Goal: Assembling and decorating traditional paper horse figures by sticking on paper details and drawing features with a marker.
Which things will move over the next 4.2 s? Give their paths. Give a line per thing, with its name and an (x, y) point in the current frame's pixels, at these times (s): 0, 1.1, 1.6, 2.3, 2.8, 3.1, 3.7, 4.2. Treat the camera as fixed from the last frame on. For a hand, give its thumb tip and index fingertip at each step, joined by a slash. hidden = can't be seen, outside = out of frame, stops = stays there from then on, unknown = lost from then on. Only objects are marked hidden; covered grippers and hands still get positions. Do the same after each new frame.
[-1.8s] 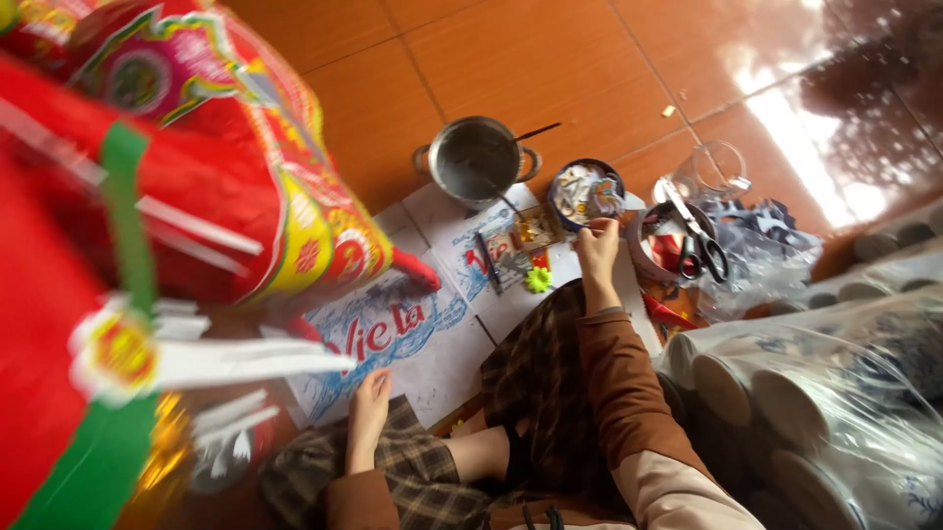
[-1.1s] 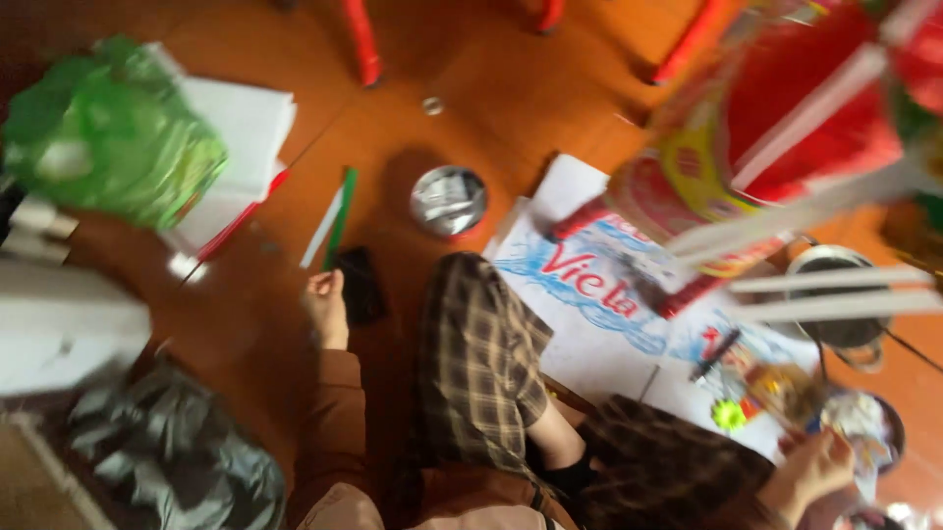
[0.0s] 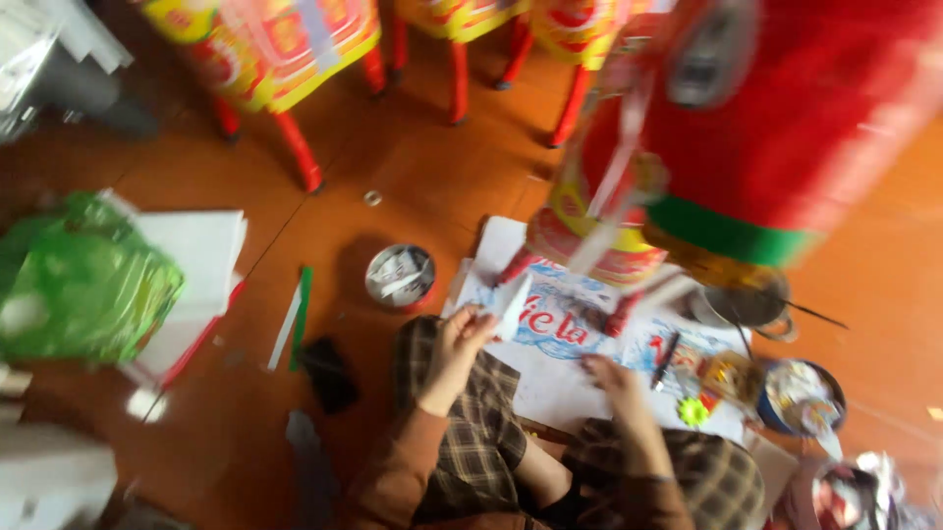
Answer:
red paper horse figure: (678, 147) (678, 147) (666, 144) (664, 142) (659, 138) (652, 141) (652, 143) (648, 148)
white fringed paper forelock: (514, 306) (801, 160) (829, 111) (828, 114) (820, 113) (830, 139) stops
left hand: (493, 317)/(493, 320) (758, 256)/(873, 199) (844, 181)/outside (824, 178)/outside (788, 212)/(862, 34) (768, 163)/outside (764, 174)/outside (755, 177)/(733, 18)
right hand: (602, 369)/(595, 348) (866, 229)/outside (920, 139)/(942, 92) outside outside outside outside (890, 206)/outside

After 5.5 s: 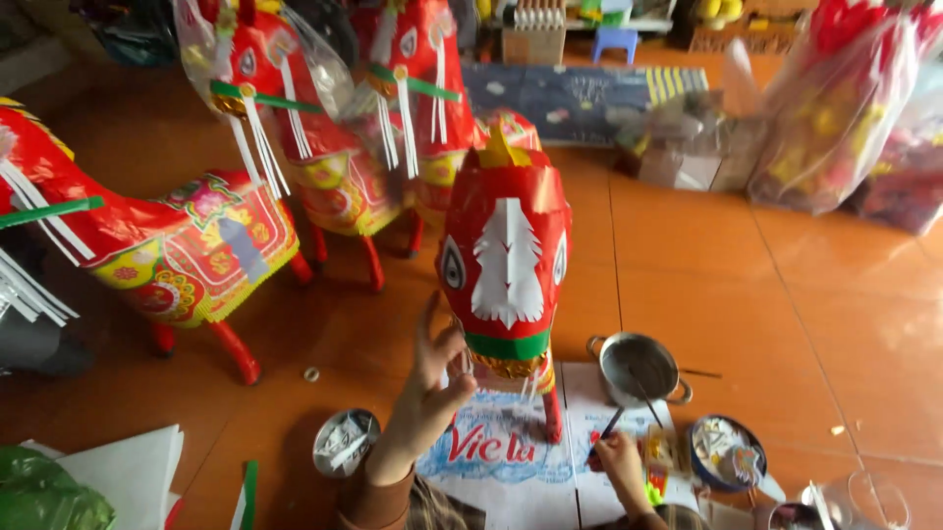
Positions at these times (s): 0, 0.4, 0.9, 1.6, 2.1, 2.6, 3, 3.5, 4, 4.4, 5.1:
red paper horse figure: (501, 280) (510, 285) (513, 288) (513, 290) (517, 293) (512, 297) (504, 309) stops
dark blue marker pen: (606, 434) (705, 210) (651, 133) (664, 135) (631, 176) (624, 137) (421, 134) (417, 157) (421, 155) (465, 172) (427, 134)
left hand: (468, 377)/(437, 290) (491, 368)/(450, 275) (499, 354)/(457, 272) (497, 354)/(459, 275) (502, 361)/(466, 281) (495, 364)/(461, 278) (494, 364)/(456, 278) (492, 371)/(458, 279) (493, 370)/(457, 281) (490, 370)/(455, 280) (509, 360)/(465, 276)
right hand: (599, 442)/(600, 439) (647, 220)/(671, 209) (605, 162)/(621, 145) (607, 153)/(622, 128) (577, 210)/(584, 194) (578, 171)/(607, 154) (441, 184)/(459, 162) (445, 196)/(452, 166) (446, 198)/(456, 174) (478, 206)/(474, 197) (437, 189)/(448, 157)

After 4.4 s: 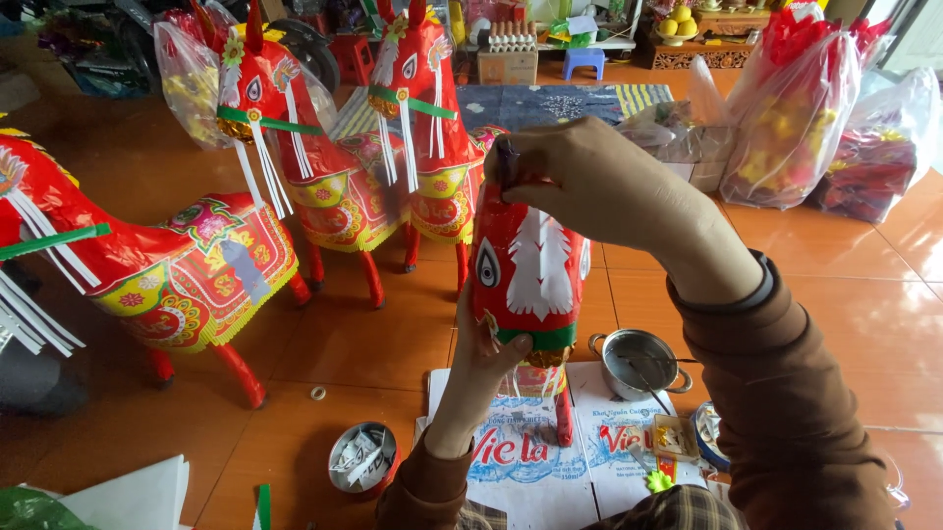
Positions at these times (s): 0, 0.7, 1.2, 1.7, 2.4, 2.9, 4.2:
red paper horse figure: (528, 287) (530, 287) (529, 287) (529, 291) (527, 290) (529, 289) (521, 373)
dark blue marker pen: (505, 159) (475, 127) (458, 128) (464, 144) (504, 139) (467, 122) (492, 279)
left hand: (524, 338)/(479, 266) (540, 326)/(490, 260) (527, 336)/(481, 266) (528, 336)/(482, 267) (526, 334)/(485, 267) (529, 335)/(484, 268) (540, 436)/(482, 349)
right hand: (510, 191)/(506, 184) (476, 178)/(480, 152) (470, 164)/(484, 153) (474, 180)/(481, 159) (498, 178)/(523, 171) (481, 161)/(492, 148) (499, 306)/(510, 294)

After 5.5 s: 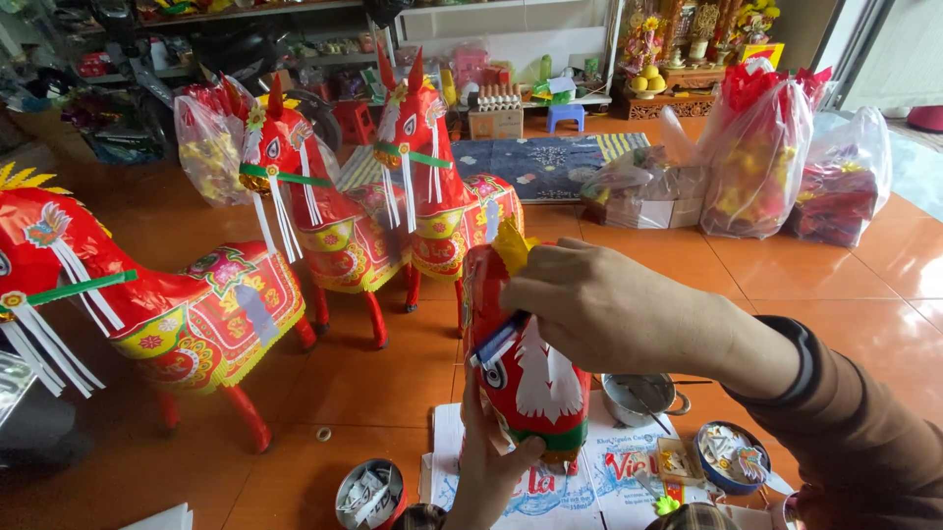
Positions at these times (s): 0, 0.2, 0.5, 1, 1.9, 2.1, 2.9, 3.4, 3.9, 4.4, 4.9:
dark blue marker pen: (498, 340) (520, 346) (486, 321) (480, 333) (472, 297) (468, 297) (472, 217) (480, 208) (484, 211) (473, 225) (437, 259)
right hand: (543, 302)/(516, 310) (559, 304)/(530, 315) (531, 285)/(483, 282) (537, 291)/(508, 317) (541, 273)/(470, 277) (526, 274)/(477, 280) (473, 256)/(493, 247) (479, 250)/(505, 243) (483, 255)/(500, 234) (470, 268)/(487, 249) (449, 290)/(464, 269)

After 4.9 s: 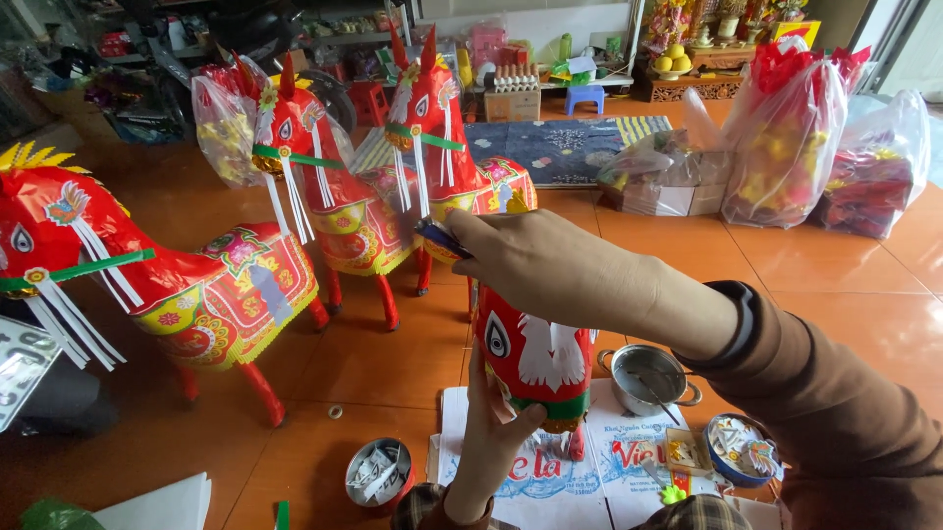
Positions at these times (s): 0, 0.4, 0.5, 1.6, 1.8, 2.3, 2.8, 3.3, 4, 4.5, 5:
red paper horse figure: (533, 342) (535, 345) (536, 345) (528, 327) (527, 325) (529, 325) (530, 323) (535, 342) (533, 340) (523, 286) (505, 290)
dark blue marker pen: (443, 240) (467, 246) (469, 255) (620, 284) (613, 310) (602, 284) (588, 256) (479, 239) (468, 241) (641, 190) (646, 413)
left hand: (541, 403)/(489, 330) (544, 405)/(488, 333) (542, 404)/(489, 332) (537, 405)/(488, 331) (537, 403)/(489, 331) (540, 403)/(489, 331) (536, 404)/(483, 325) (535, 403)/(490, 329) (537, 394)/(491, 322) (531, 326)/(482, 268) (511, 387)/(469, 316)
right hand: (455, 272)/(471, 250) (472, 279)/(490, 256) (473, 279)/(492, 259) (626, 283)/(597, 274) (633, 301)/(601, 297) (613, 282)/(590, 280) (555, 280)/(548, 276) (469, 270)/(501, 261) (473, 272)/(492, 266) (607, 193)/(609, 198) (625, 475)/(604, 456)

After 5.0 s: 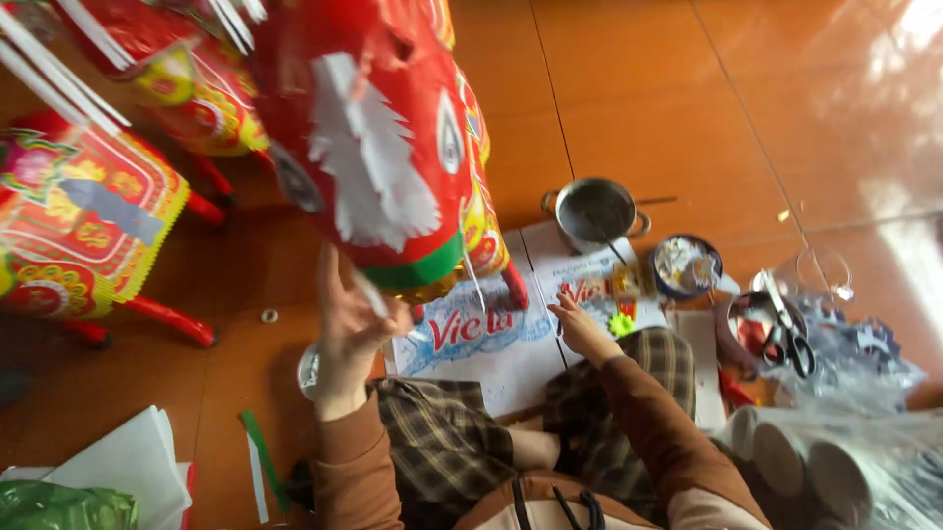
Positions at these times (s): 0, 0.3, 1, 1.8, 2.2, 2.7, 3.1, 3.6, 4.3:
red paper horse figure: (390, 169) (373, 169) (373, 175) (385, 180) (420, 173) stops
dark blue marker pen: (583, 282) (590, 317) stops
pointed red paper horse ear: hidden hidden hidden hidden hidden hidden (738, 379) (539, 327) (518, 370)
left hand: (404, 331)/(334, 235) (433, 324)/(417, 299) (431, 291)/(420, 286) (423, 319)/(413, 317) (449, 352)/(443, 336) (457, 349)/(458, 338) (472, 355)/(470, 347) (505, 351)/(507, 342) (514, 372)/(521, 365)
right hand: (567, 324)/(547, 309) (527, 296)/(524, 266) (501, 284)/(505, 269) (526, 290)/(535, 261) (535, 351)/(540, 351) (731, 363)/(729, 351) (727, 387)/(738, 374) (544, 358)/(529, 344) (520, 355)/(520, 359)

